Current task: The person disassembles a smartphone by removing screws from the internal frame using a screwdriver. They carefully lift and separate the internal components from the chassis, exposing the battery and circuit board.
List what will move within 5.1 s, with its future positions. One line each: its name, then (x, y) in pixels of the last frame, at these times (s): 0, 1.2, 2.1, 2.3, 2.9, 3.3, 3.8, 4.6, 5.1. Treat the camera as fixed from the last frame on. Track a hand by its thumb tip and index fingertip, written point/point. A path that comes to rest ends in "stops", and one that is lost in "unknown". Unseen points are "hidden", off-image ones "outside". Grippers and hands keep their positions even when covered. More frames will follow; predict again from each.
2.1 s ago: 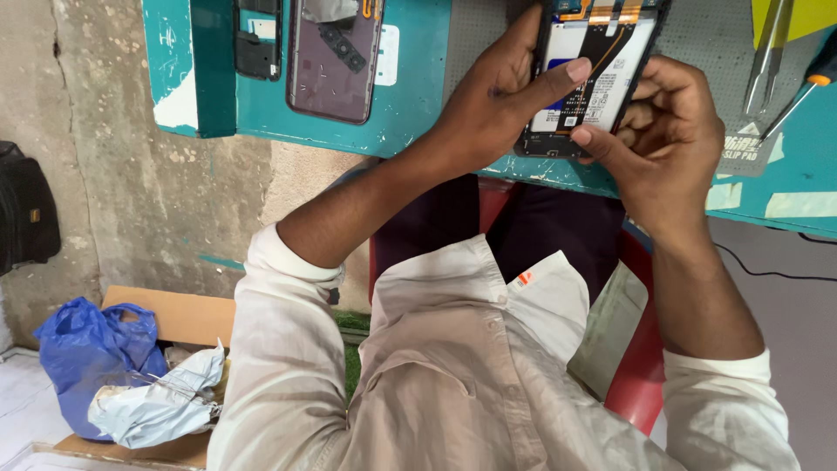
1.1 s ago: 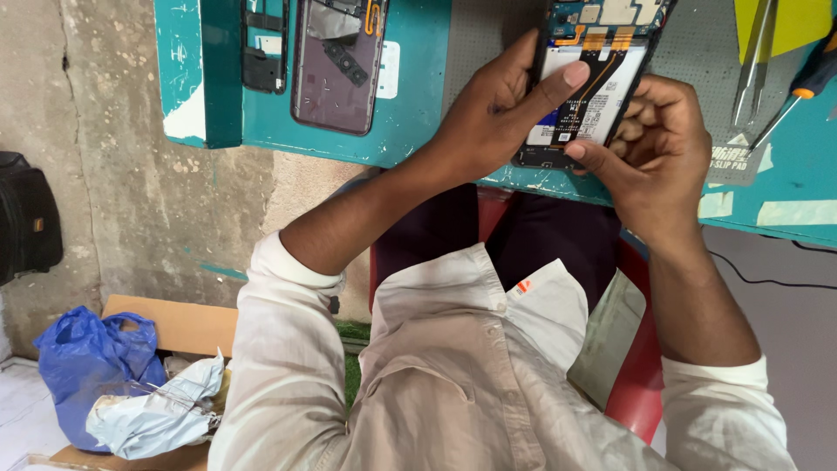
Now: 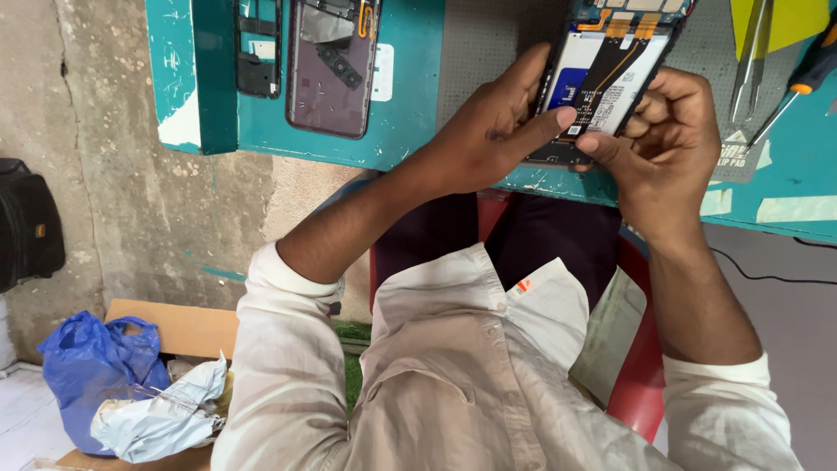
opened smartphone with exposed battery: (611, 50) (641, 99) (609, 113) (604, 96) (586, 72) (582, 62) (582, 61) (582, 64) (583, 67)
left hand: (572, 119)/(579, 50) (539, 108)/(560, 74) (568, 164)/(582, 104) (565, 155)/(571, 104) (567, 122)/(569, 74) (564, 111)/(569, 57) (561, 111)/(566, 49) (559, 104)/(572, 66) (560, 116)/(571, 73)
right hand: (581, 128)/(634, 86) (667, 132)/(656, 145) (668, 126)/(632, 99) (657, 121)/(643, 85) (615, 121)/(648, 64) (606, 123)/(641, 67) stops

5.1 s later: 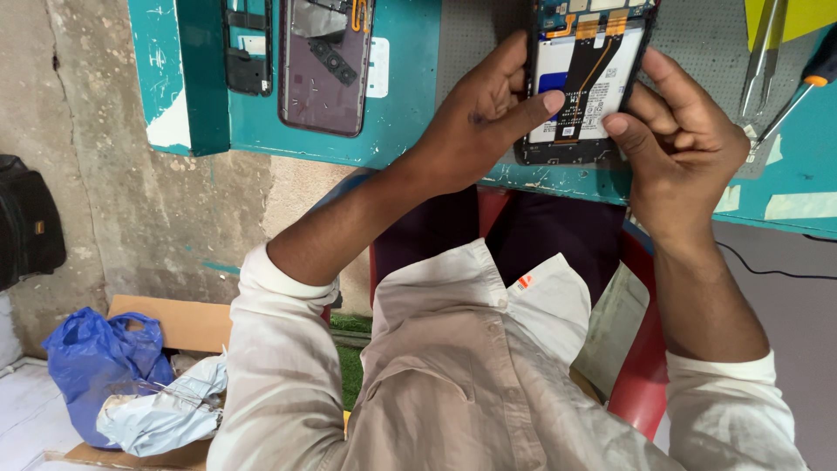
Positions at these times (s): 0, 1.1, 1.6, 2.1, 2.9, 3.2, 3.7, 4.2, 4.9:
left hand: (561, 102)/(573, 56) (564, 100)/(575, 51) (559, 97)/(563, 67) (558, 99)/(562, 75) (558, 100)/(562, 72) (560, 101)/(560, 76) (556, 99)/(567, 69) stops
right hand: (610, 112)/(648, 51) (612, 101)/(647, 46) (611, 105)/(644, 56) (611, 106)/(643, 46) (610, 106)/(641, 55) (610, 108)/(641, 57) (611, 110)/(639, 61) stops

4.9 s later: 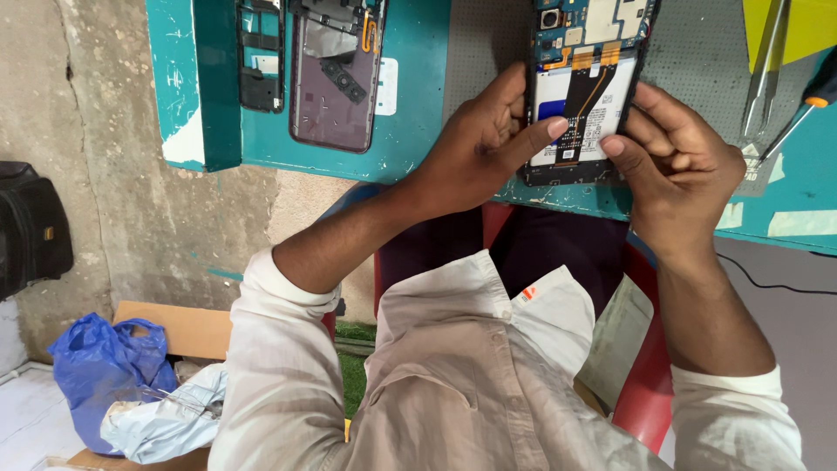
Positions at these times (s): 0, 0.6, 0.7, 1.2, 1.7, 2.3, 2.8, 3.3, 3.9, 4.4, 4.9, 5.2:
opened smartphone with exposed battery: (585, 71) (584, 70) (584, 69) (583, 71) (583, 71) (582, 69) (568, 56) (561, 52) (562, 48) (577, 84) (575, 118) (568, 95)
left hand: (560, 129)/(567, 94) (565, 153)/(565, 87) (565, 158)/(563, 90) (567, 154)/(560, 92) (563, 135)/(566, 88) (558, 121)/(568, 93) (548, 104)/(561, 65) (543, 99)/(557, 52) (534, 96)/(551, 52) (531, 105)/outside (522, 173)/(543, 41) (523, 158)/(520, 41)
right hand: (611, 135)/(635, 90) (610, 132)/(635, 90) (609, 133)/(635, 89) (608, 137)/(634, 84) (606, 138)/(633, 86) (605, 139)/(630, 86) (612, 134)/(630, 94) (613, 137)/(625, 96) (607, 137)/(629, 84) (685, 90)/(672, 81) (683, 90)/(684, 64) (654, 105)/(692, 54)

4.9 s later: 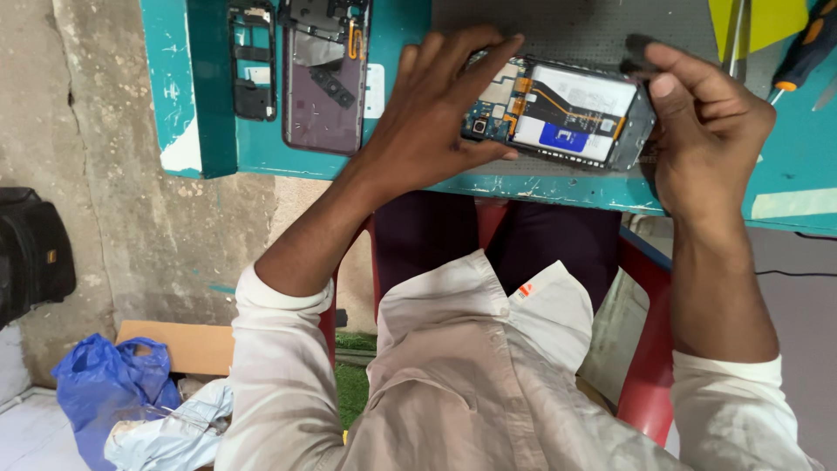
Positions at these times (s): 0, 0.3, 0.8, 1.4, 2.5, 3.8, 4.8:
opened smartphone with exposed battery: (555, 111) (546, 90) (538, 89) (537, 96) (518, 260) (536, 83) (544, 69)
black and orange screwdriver: (790, 77) (790, 77) (790, 77) hidden (624, 239) (734, 10) (743, 1)
left hand: (509, 168)/(517, 40) (508, 154)/(495, 41) (511, 153)/(489, 41) (516, 151)/(487, 52) (503, 288)/(485, 233) (511, 139)/(489, 45) (517, 127)/(495, 28)
right hand: (657, 77)/(656, 52) (629, 94)/(662, 41) (780, 84)/(809, 78) (779, 106)/(811, 95) (600, 263)/(659, 225) (661, 75)/(819, 23) (667, 69)/outside

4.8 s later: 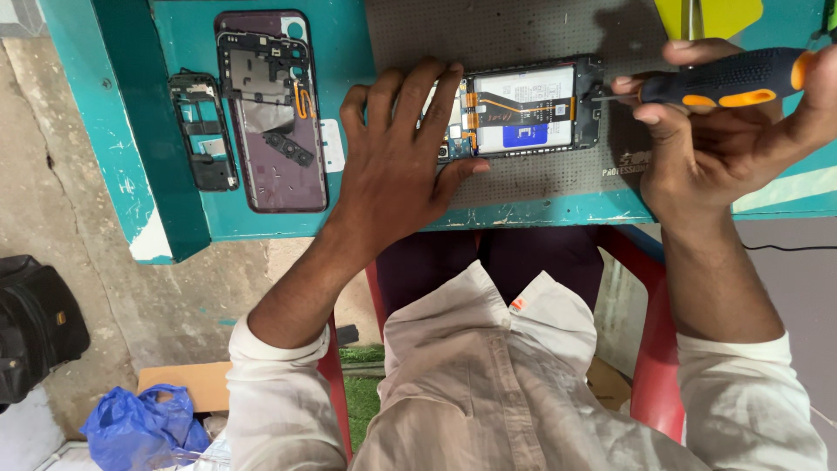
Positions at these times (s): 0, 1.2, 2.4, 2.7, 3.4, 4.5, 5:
black and orange screwdriver: (700, 85) (655, 86) (656, 78) (661, 78) (650, 85) (656, 85) (664, 70)
right hand: (642, 99)/(820, 65) (610, 107)/(722, 53) (646, 87)/(718, 63) (638, 81)/(743, 46) (604, 121)/(733, 68) (600, 118)/(715, 64) (599, 109)/(741, 51)

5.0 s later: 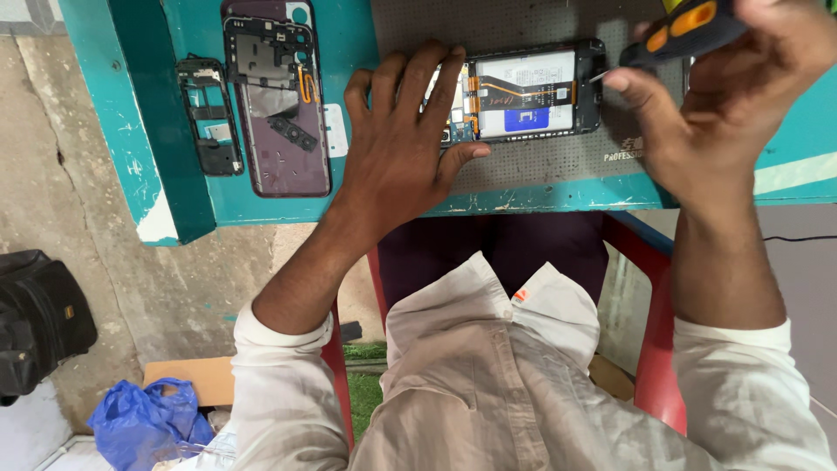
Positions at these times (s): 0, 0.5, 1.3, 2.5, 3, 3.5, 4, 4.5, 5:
black and orange screwdriver: (662, 41) (658, 38) (670, 49) (721, 51) (697, 83) (690, 84) (683, 85) (677, 86) (668, 86)
left hand: (493, 151)/(454, 56) (499, 157)/(462, 59) (580, 90)/(584, 76) (426, 137)/(426, 135) (435, 173)/(435, 172) (439, 173)/(439, 167) stops
right hand: (599, 86)/(737, 14) (610, 77)/(738, 12) (596, 78)/(762, 14) (699, 68)/(711, 42) (643, 96)/(731, 59) (634, 97)/(793, 75) (625, 104)/(774, 82) (632, 93)/(767, 73) (639, 86)/(762, 71)

